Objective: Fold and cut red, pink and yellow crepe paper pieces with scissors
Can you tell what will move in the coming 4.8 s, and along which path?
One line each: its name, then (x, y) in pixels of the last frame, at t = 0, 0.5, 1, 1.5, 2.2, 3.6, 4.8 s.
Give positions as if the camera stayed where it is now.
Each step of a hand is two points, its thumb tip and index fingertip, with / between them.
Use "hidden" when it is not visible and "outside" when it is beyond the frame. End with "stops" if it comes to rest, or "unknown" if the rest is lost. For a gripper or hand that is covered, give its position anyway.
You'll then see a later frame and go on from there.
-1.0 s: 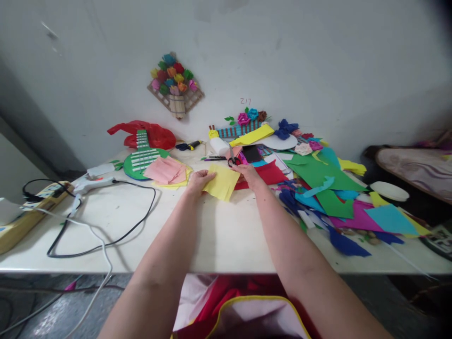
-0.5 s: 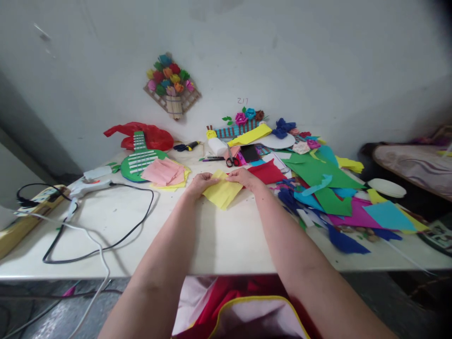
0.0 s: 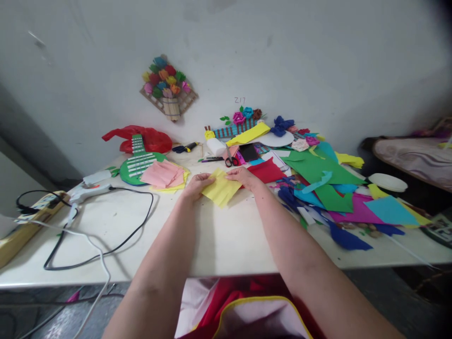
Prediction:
yellow crepe paper square: (221, 188) (221, 188) (221, 189) (221, 188) (221, 192) (220, 177) (220, 183)
left hand: (216, 181)/(217, 178) (213, 179)/(215, 175) (213, 180)/(215, 177) (217, 181)/(217, 174) (218, 179)/(219, 179) (214, 169)/(212, 172) (215, 170)/(211, 177)
right hand: (224, 179)/(223, 177) (227, 177)/(223, 173) (228, 178)/(224, 175) (227, 172)/(224, 174) (221, 178)/(228, 181) (222, 167)/(219, 168) (216, 181)/(217, 177)

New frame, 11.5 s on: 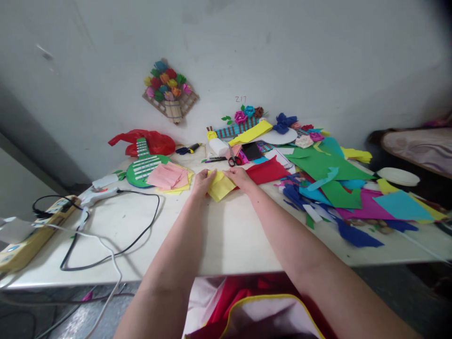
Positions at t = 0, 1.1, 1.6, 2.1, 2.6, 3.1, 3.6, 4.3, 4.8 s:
yellow crepe paper square: (221, 186) (223, 189) (224, 188) (221, 176) (221, 182) stops
right hand: (221, 172)/(228, 177) (222, 174)/(229, 178) (223, 170)/(227, 176) (222, 173)/(224, 172) (223, 179)/(224, 177) (223, 179)/(224, 178) (223, 174)/(220, 173) stops

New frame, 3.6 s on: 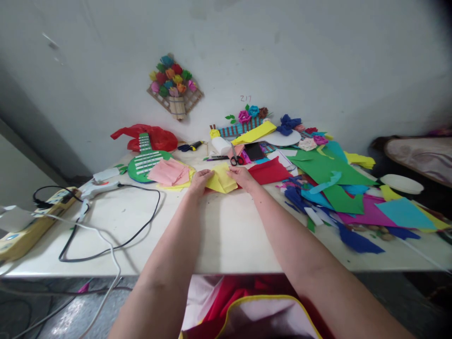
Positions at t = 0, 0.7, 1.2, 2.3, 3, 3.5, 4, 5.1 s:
right hand: (225, 173)/(222, 172) (224, 175)/(221, 170) (223, 174)/(220, 171) (227, 174)/(219, 177) (223, 172)/(226, 177) stops

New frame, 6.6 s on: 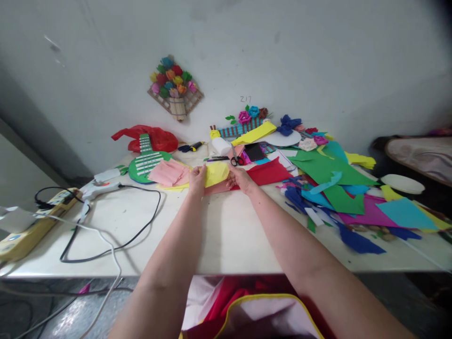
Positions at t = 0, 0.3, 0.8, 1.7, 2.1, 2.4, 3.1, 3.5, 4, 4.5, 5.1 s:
yellow crepe paper square: (217, 173) (216, 171) (221, 176) (224, 182) stops
right hand: (227, 165)/(226, 174) (217, 175)/(221, 178) (224, 176)/(226, 176) (225, 174)/(229, 176) (227, 173)/(226, 172) (228, 174)/(225, 170) (231, 173)/(226, 174) (224, 175)/(225, 174) stops

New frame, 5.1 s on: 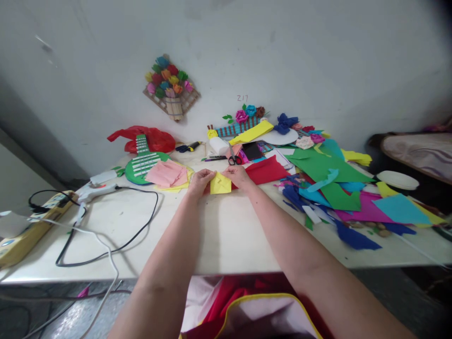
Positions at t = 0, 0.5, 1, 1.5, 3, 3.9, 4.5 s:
yellow crepe paper square: (220, 184) (219, 180) (220, 179) (219, 182) (217, 174) (220, 174) (216, 176)
right hand: (220, 172)/(225, 177) (222, 168)/(226, 174) (222, 169)/(227, 175) (218, 172)/(225, 177) (222, 169)/(225, 173) (225, 167)/(220, 164) (226, 168)/(222, 176)

